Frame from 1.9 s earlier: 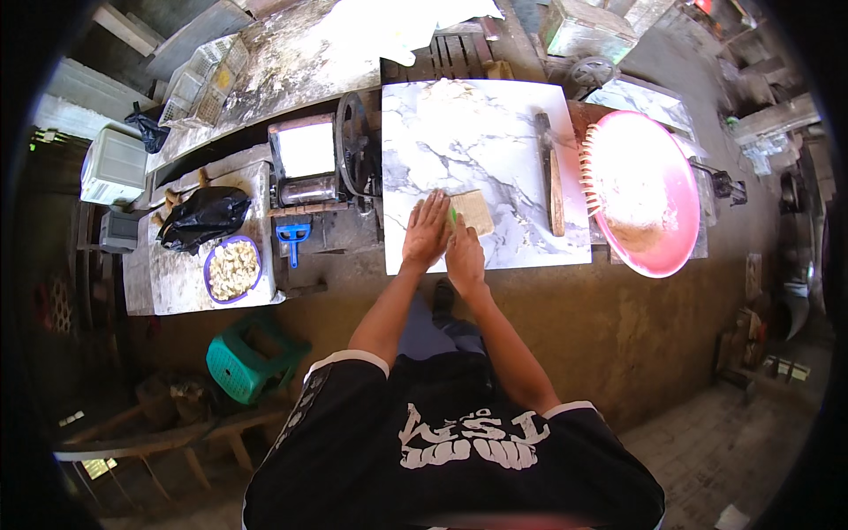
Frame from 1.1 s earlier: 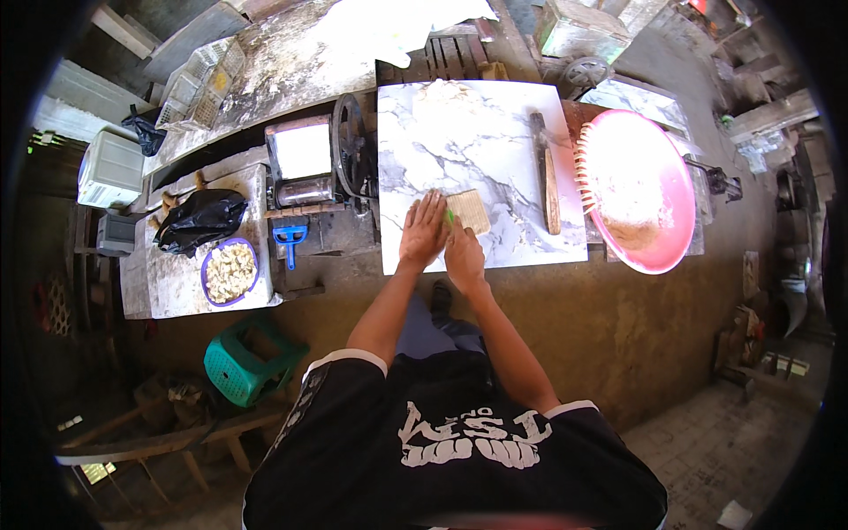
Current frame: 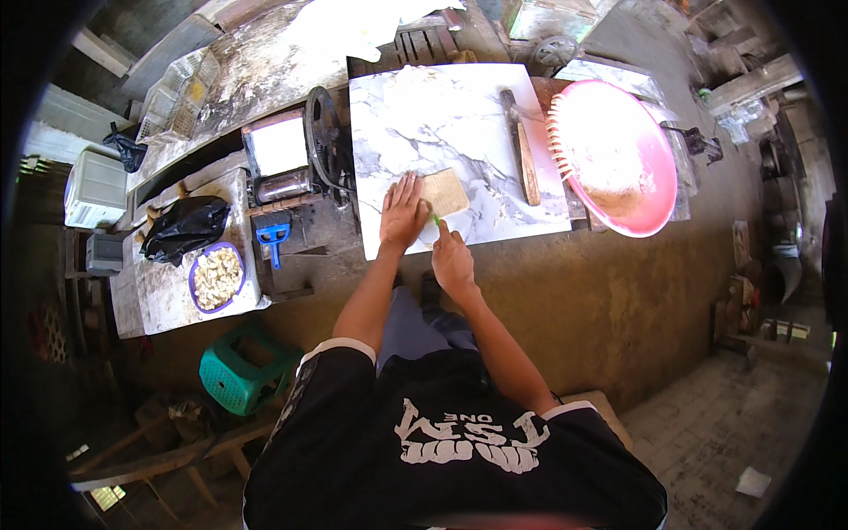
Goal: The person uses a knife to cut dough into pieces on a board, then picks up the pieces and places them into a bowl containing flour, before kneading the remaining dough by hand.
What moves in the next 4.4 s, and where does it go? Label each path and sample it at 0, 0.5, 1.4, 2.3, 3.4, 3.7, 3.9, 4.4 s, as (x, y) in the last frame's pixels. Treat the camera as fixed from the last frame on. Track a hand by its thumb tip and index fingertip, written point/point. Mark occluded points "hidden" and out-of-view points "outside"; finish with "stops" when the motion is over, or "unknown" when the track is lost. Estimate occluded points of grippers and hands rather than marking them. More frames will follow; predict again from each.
green-handled knife: (435, 219) (436, 225) (437, 199) (436, 204) (438, 210) (439, 212) (440, 214) (442, 220)
right hand: (438, 249)/(444, 227) (439, 256)/(444, 233) (437, 229)/(445, 206) (435, 229)/(444, 210) (441, 239)/(448, 217) (446, 242)/(449, 222) (443, 246)/(450, 224) (445, 252)/(450, 231)

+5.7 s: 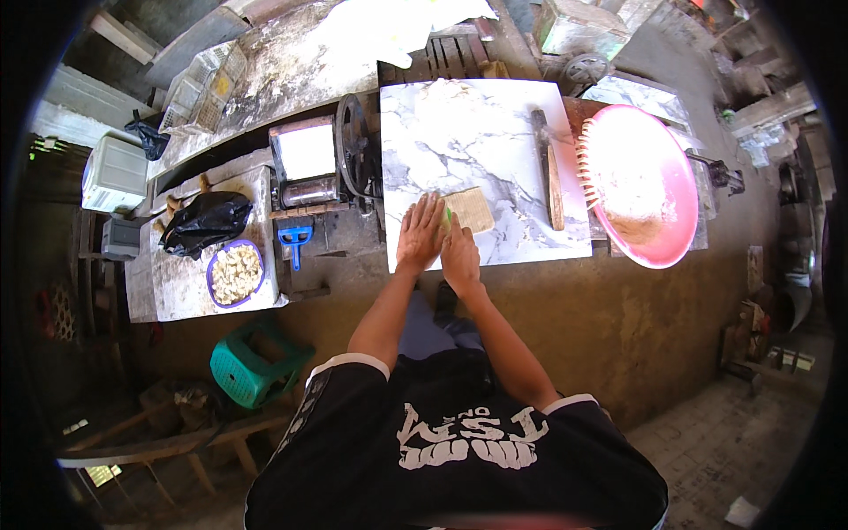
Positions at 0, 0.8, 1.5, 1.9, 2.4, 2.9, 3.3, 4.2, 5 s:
green-handled knife: (448, 215) (451, 217) (451, 218) (450, 221) (454, 223) (456, 229) (457, 234) (462, 224) (452, 209)
right hand: (445, 240)/(455, 218) (448, 238)/(458, 220) (448, 243)/(457, 222) (448, 246)/(458, 224) (453, 253)/(462, 229) (454, 260)/(463, 238) (456, 263)/(465, 240) (461, 256)/(468, 234) (451, 237)/(461, 213)

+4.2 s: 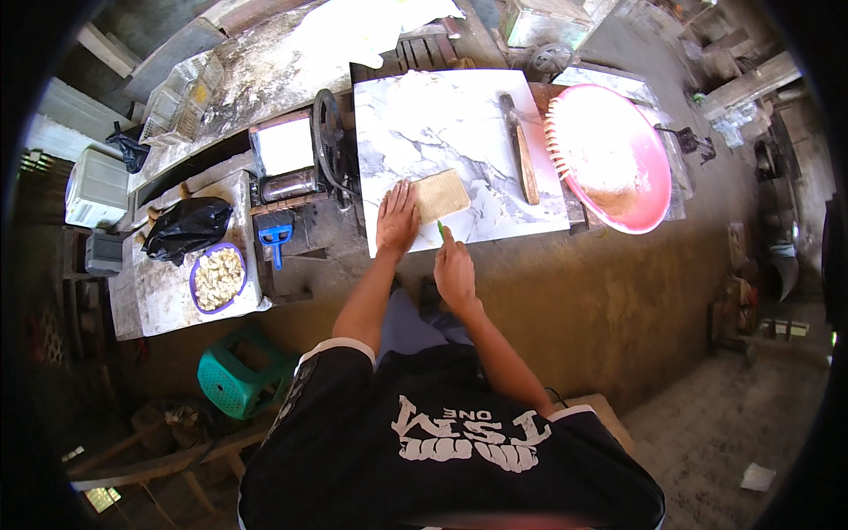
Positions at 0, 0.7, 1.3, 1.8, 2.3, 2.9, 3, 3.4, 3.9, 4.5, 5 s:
green-handled knife: (440, 225) (429, 211) (429, 212) (429, 215) (431, 221) (434, 232) (435, 235) (437, 244) (433, 216) stops
left hand: (415, 214)/(412, 189) (426, 230)/(422, 202) (427, 232)/(421, 202) (424, 226)/(420, 200) (423, 221)/(417, 195) (421, 217)/(413, 191) (420, 217)/(413, 190) (415, 214)/(410, 189) (418, 219)/(411, 193) (429, 234)/(420, 205) (429, 233)/(420, 204)
right hand: (441, 257)/(446, 235) (429, 239)/(438, 215) (430, 234)/(437, 214) (432, 239)/(438, 219) (436, 249)/(439, 229) (437, 262)/(443, 240) (439, 265)/(444, 242) (443, 271)/(446, 251) (438, 246)/(440, 222) stops

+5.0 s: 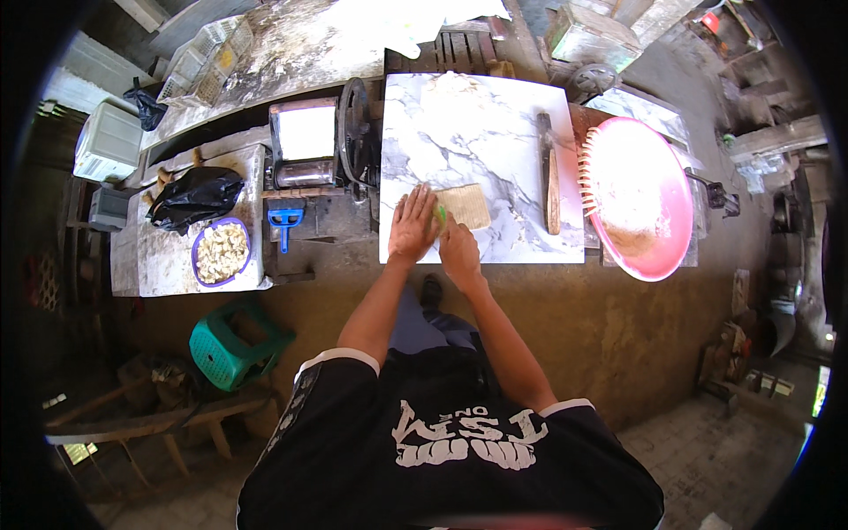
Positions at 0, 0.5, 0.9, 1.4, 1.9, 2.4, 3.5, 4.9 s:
green-handled knife: (441, 212) (443, 217) (443, 223) (444, 233) (449, 236) (440, 207) (437, 216) (438, 230)
right hand: (444, 237)/(450, 218) (445, 243)/(451, 223) (445, 250)/(451, 229) (443, 263)/(450, 240) (450, 264)/(455, 242) (443, 234)/(448, 212) (438, 243)/(446, 222) (437, 259)/(445, 238)

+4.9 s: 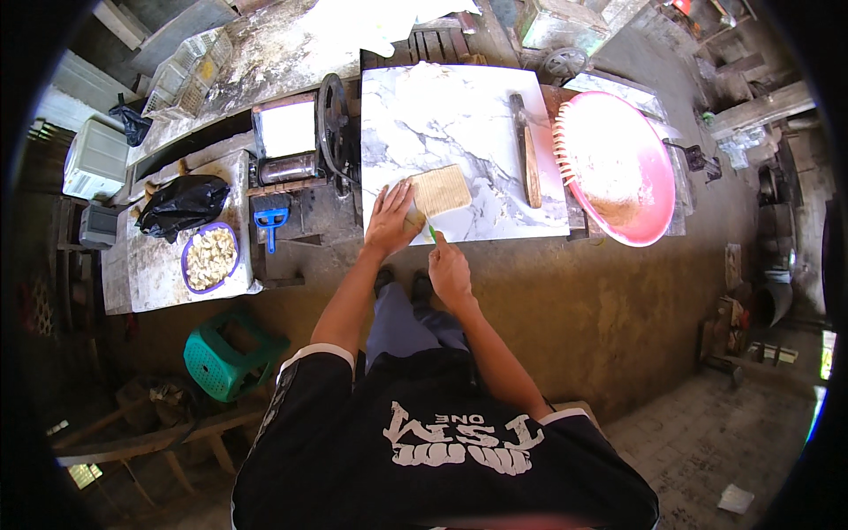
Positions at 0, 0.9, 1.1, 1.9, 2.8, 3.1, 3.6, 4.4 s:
green-handled knife: (432, 231) (431, 235) (436, 237) (424, 199) (426, 204) (422, 205) (424, 210) (427, 221)
right hand: (433, 259)/(439, 238) (430, 272)/(440, 244) (436, 272)/(444, 244) (427, 226)/(434, 206) (425, 228)/(432, 212) (424, 231)/(432, 215) (428, 238)/(434, 219) (433, 249)/(437, 231)

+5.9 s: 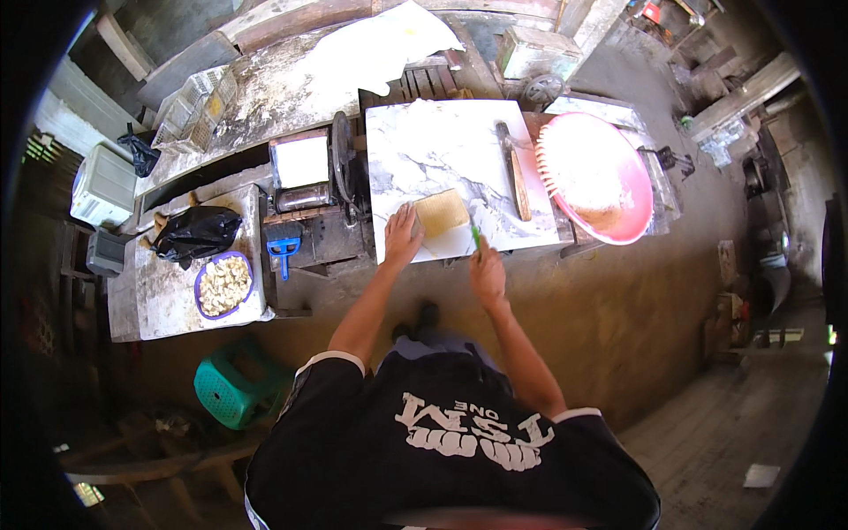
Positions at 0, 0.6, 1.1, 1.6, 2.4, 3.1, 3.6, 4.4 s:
green-handled knife: (476, 233) (475, 192) (481, 206) stops
thin cut strip of dough: hidden hidden (427, 262) (413, 275) (429, 246) (446, 231) (492, 233) (460, 207)
left hand: (421, 232)/(410, 209) (411, 251)/(399, 230) (410, 288)/(397, 270) (404, 285)/(392, 270) (420, 256)/(412, 240) (440, 236)/(444, 230) (483, 247)/(487, 238) (449, 202)/(451, 194)
right hand: (476, 261)/(480, 243) (459, 226)/(458, 203) (428, 257)/(424, 249) (413, 267)/(412, 261) (439, 253)/(439, 245) (451, 216)/(454, 206) (511, 219)/(518, 213) (478, 220)/(483, 219)

